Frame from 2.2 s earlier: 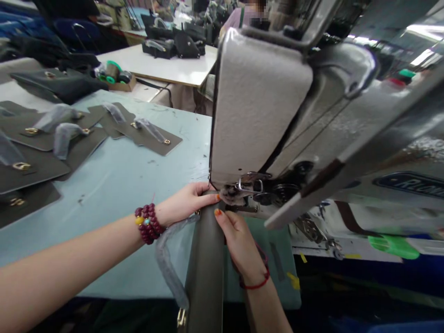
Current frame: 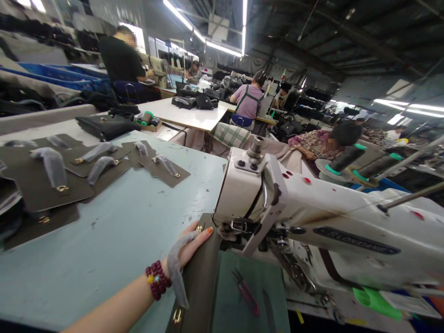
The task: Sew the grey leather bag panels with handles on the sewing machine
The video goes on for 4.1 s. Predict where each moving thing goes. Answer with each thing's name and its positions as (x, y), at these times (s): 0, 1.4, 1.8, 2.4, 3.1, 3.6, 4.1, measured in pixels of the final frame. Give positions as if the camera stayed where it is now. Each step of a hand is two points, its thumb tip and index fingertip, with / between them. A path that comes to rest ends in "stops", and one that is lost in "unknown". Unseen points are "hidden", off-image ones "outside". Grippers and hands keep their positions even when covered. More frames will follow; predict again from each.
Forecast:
grey leather panel with wrapped handle: (196, 277) (167, 231) stops
grey leather panel with wrapped handle: (165, 170) (168, 168) (111, 248) outside (173, 241) (200, 233) (201, 233)
left hand: (209, 226)/(211, 222) (169, 160)/(171, 163) (95, 263)/(110, 244) unknown

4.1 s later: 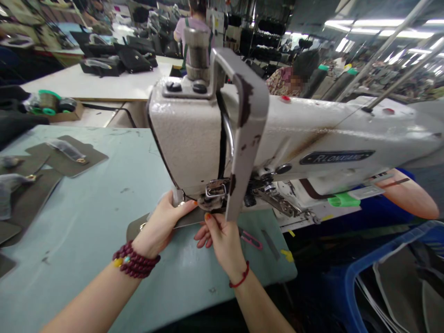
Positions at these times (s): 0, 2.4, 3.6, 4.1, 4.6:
grey leather panel with wrapped handle: (189, 213) (158, 212) (161, 224) stops
pink thread snips: (251, 240) (251, 240) (188, 212) (228, 237) (258, 230)
right hand: (208, 211)/(201, 228) (218, 220)/(211, 232) (194, 220)/(196, 216) (232, 239)/(228, 246) (223, 229)/(215, 225)

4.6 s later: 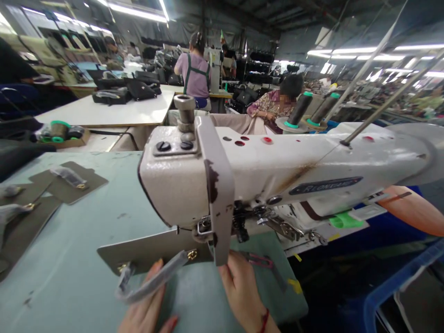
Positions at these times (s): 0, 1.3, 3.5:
grey leather panel with wrapped handle: (158, 254) (139, 266) (165, 251)
right hand: (221, 258)/(213, 253) (210, 252)/(201, 271) (202, 233)/(198, 261)

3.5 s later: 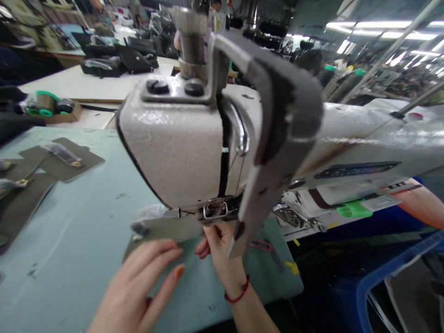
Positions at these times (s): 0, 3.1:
grey leather panel with wrapped handle: (166, 231) (179, 288)
right hand: (205, 216)/(201, 243) (200, 228)/(209, 251)

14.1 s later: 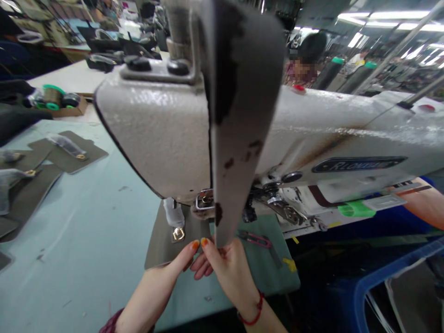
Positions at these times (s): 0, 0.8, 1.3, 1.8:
grey leather panel with wrapped handle: (177, 236) (173, 218) (171, 210) (167, 227)
right hand: (202, 236)/(196, 259) (200, 218)/(193, 233) (200, 229)/(195, 242) (213, 224)/(213, 245)

